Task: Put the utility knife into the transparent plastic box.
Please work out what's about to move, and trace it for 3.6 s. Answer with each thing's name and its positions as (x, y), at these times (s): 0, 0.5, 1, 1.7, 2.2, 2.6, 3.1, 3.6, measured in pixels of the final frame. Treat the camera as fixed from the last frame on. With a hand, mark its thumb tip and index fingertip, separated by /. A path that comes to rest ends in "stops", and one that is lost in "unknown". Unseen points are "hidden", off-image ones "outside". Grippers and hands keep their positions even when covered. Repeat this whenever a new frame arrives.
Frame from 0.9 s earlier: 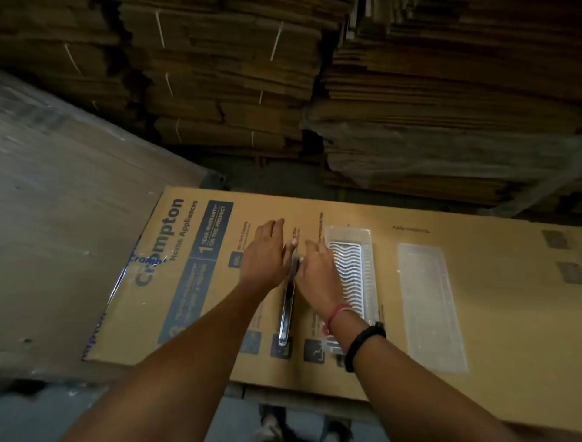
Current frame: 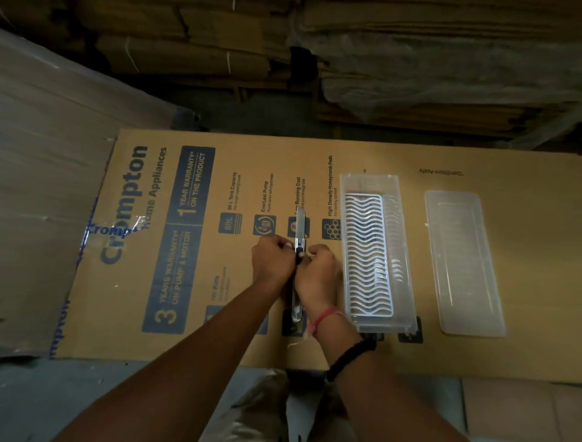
metal utility knife: (298, 266) (300, 261) (300, 231) (322, 234) (362, 236) (387, 234) (395, 233) (389, 237)
left hand: (287, 245)/(293, 248) (299, 233)/(299, 247) (297, 203)/(293, 222) (319, 197)/(324, 212) (357, 198)/(365, 202) (376, 208)/(388, 204) (389, 214)/(394, 201) (390, 227)/(392, 221)
right hand: (309, 254)/(309, 251) (303, 245)/(299, 250) (303, 220)/(295, 226) (322, 230)/(321, 216) (358, 242)/(362, 212) (385, 251)/(390, 216) (389, 242)/(397, 214) (373, 253)/(380, 239)

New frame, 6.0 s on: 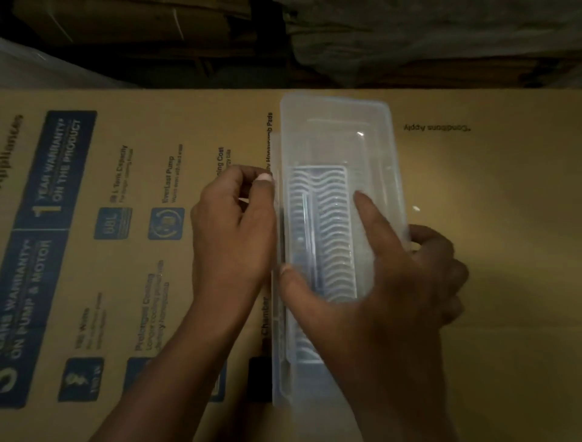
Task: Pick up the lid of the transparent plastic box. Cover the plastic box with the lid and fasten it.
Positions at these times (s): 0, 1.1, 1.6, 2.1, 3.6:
transparent plastic lid: (346, 232) (327, 258) (327, 259) (327, 270) (327, 259)
left hand: (262, 172)/(281, 179) (281, 189)/(276, 200) (275, 191)/(276, 214) (275, 207)/(277, 221) (274, 110)/(281, 138)
right hand: (329, 226)/(367, 179) (323, 307)/(369, 259) (366, 315)/(375, 339) (363, 330)/(374, 342) (360, 110)/(361, 138)

